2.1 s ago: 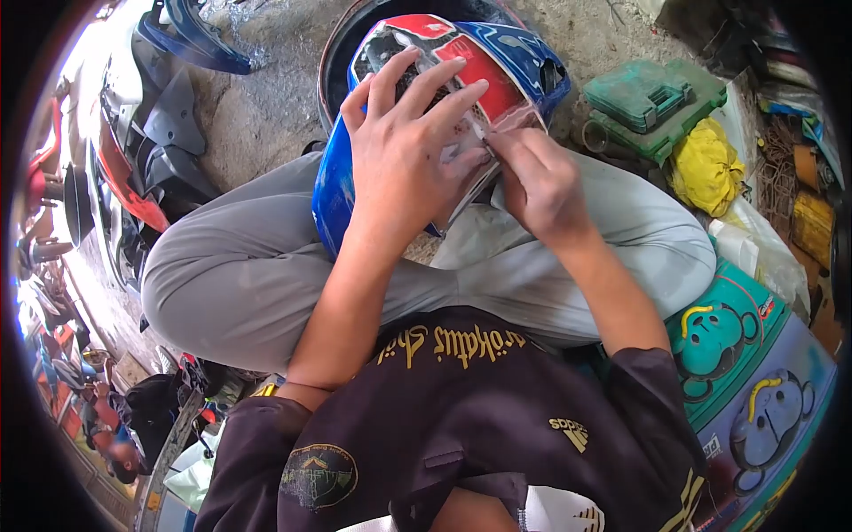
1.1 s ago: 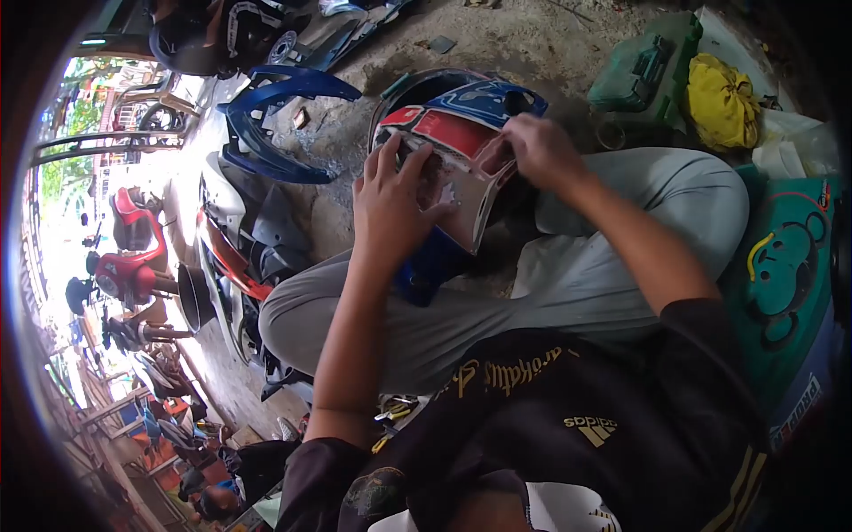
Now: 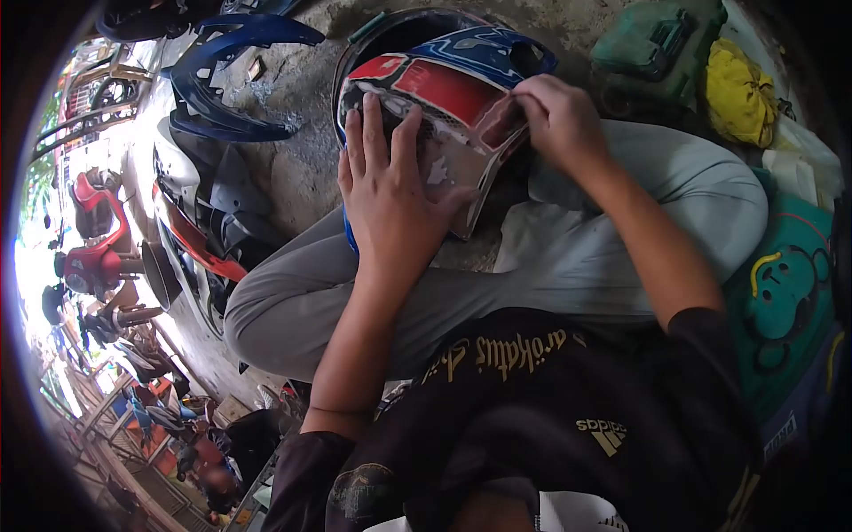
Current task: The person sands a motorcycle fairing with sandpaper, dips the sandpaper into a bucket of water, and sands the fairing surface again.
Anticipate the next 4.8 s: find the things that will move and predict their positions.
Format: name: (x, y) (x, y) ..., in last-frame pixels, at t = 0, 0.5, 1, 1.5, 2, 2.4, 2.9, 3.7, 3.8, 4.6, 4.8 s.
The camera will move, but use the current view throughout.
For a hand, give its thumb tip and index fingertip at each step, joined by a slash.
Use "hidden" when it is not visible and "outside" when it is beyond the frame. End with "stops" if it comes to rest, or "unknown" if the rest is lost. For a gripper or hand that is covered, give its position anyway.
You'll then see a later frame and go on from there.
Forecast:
blue and red motorcycle fairing: (442, 120) (440, 122) (441, 122) (436, 124) (428, 127) (424, 128) (426, 129) (405, 115) stops
small reddish-brown sandpaper: (514, 98) (512, 99) (500, 114) (488, 129) (474, 146) (518, 94) (525, 109) (482, 135) (477, 139) (488, 138) (475, 137)
left hand: (455, 191)/(413, 114) (458, 190)/(416, 110) (457, 184)/(419, 105) (453, 181)/(419, 102) (456, 184)/(420, 107) (456, 188)/(418, 107) (445, 177)/(400, 96) (466, 159)/(439, 129) (462, 160)/(440, 134) (468, 163)/(448, 130) (465, 168)/(438, 115)
right hand: (523, 104)/(515, 93) (525, 105)/(511, 90) (513, 109)/(501, 99) (494, 121)/(485, 122) (481, 142)/(483, 143) (516, 90)/(519, 92) (520, 93)/(511, 75) (507, 131)/(493, 96) (503, 139)/(488, 103) (514, 112)/(510, 82) (514, 124)/(512, 96)

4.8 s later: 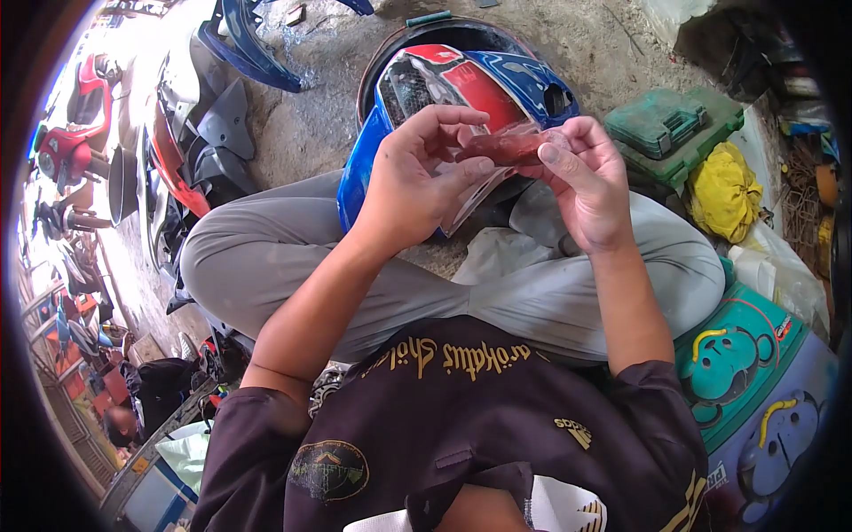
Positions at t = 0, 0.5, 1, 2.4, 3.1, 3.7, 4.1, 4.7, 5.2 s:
blue and red motorcycle fairing: (450, 101) (440, 96) (450, 113) (463, 119) (459, 113) (455, 114) (460, 113) (456, 116) (454, 121)
small reddish-brown sandpaper: (506, 148) (510, 160) (519, 176) (530, 151) (523, 147) (507, 149) (499, 151) (502, 154) (514, 143)
left hand: (487, 170)/(480, 118) (496, 182)/(490, 112) (483, 183)/(503, 160) (460, 160)/(456, 105) (460, 164)/(456, 98) (462, 163)/(456, 98) (464, 166)/(460, 98) (453, 180)/(460, 99) (454, 183)/(458, 102)
right hand: (545, 149)/(550, 126) (525, 154)/(535, 130) (526, 153)/(533, 135) (524, 137)/(533, 131) (513, 156)/(521, 131) (517, 157)/(511, 139) (521, 160)/(506, 147) (525, 163)/(505, 147) (530, 152)/(515, 135)

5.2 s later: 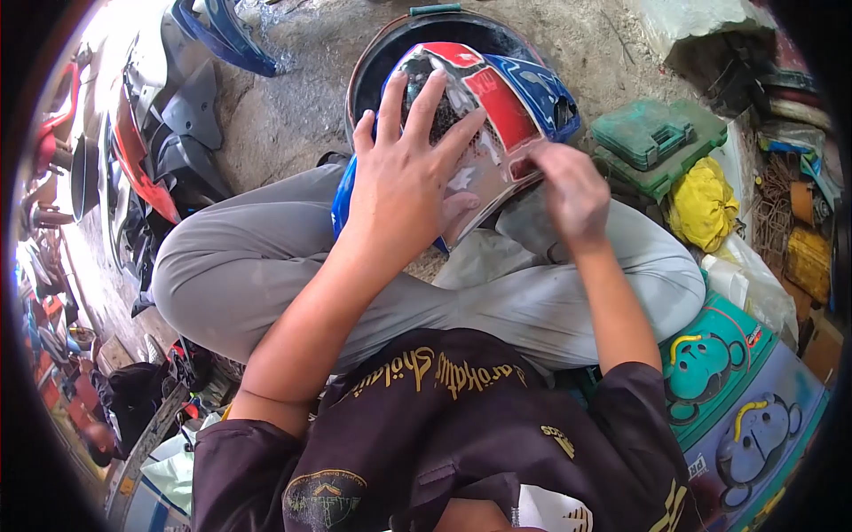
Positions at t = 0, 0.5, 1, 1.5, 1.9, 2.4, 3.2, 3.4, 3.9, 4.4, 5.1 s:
small reddish-brown sandpaper: (527, 160) (539, 155) (533, 155) (528, 157) (545, 152) (533, 158) (507, 179) (506, 179) (520, 172) (545, 153) (545, 155)
right hand: (541, 169)/(530, 151) (549, 162)/(540, 142) (546, 164)/(536, 148) (541, 164)/(530, 151) (553, 161)/(545, 146) (544, 160)/(534, 150) (522, 183)/(512, 175) (529, 180)/(516, 169) (540, 173)/(527, 164) (554, 157)/(542, 149) (551, 161)/(547, 150)

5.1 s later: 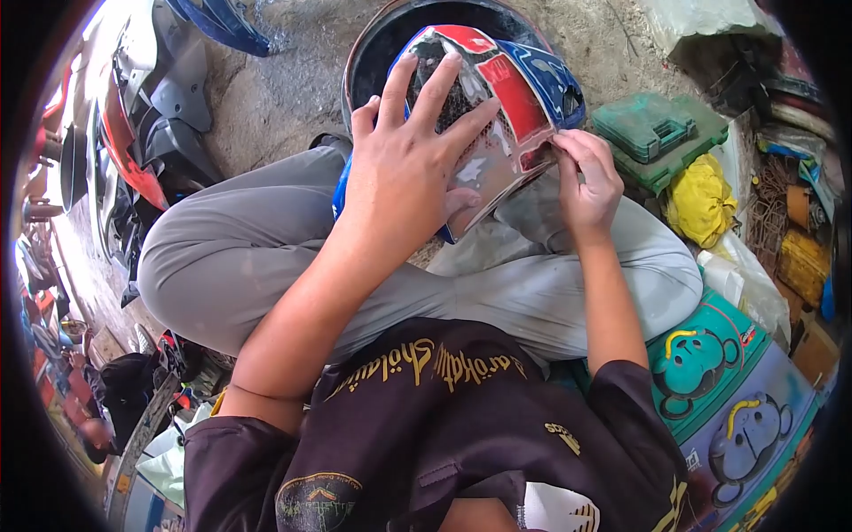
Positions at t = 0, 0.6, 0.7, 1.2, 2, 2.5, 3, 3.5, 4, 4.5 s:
small reddish-brown sandpaper: (552, 144) (531, 156) (551, 143) (537, 150) (554, 143) (546, 146) (539, 148) (525, 158) stops
right hand: (557, 150)/(555, 138) (550, 155)/(538, 147) (562, 153)/(550, 135) (566, 148)/(551, 137) (570, 146)/(556, 129) (571, 154)/(551, 140) (565, 151)/(549, 137) (547, 170)/(529, 152) stops

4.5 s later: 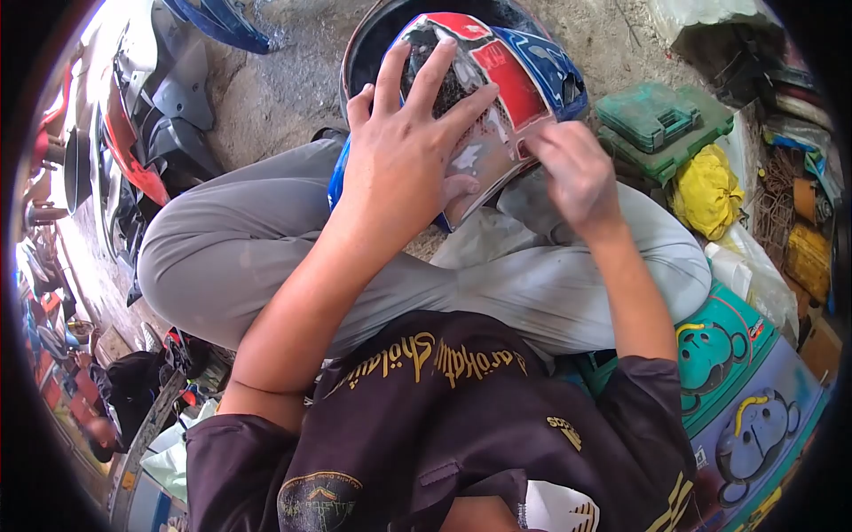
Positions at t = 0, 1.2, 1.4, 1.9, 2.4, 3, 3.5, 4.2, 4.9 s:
small reddish-brown sandpaper: (527, 145) (533, 139) (527, 145) (533, 143) (545, 136) (530, 143) (526, 144) (536, 138) (544, 135)
right hand: (550, 152)/(535, 139) (560, 148)/(542, 135) (553, 151)/(534, 140) (556, 148)/(542, 138) (566, 139)/(554, 129) (553, 151)/(537, 141) (554, 149)/(535, 142) (559, 143)/(544, 135) (569, 136)/(554, 128)

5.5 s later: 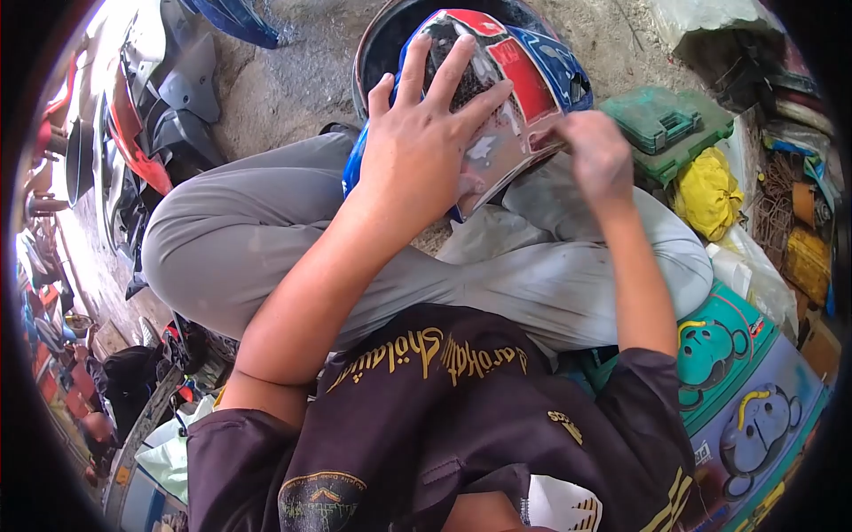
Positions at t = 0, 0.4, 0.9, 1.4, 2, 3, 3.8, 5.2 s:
small reddish-brown sandpaper: (556, 132) (535, 143) (534, 143) (569, 133) (588, 130) (562, 133) (543, 141) (552, 131)
right hand: (576, 134)/(562, 122) (551, 150)/(538, 141) (555, 146)/(541, 134) (566, 129)/(565, 119) (579, 128)/(583, 118) (571, 139)/(567, 122) (567, 145)/(553, 131) (568, 142)/(555, 120)

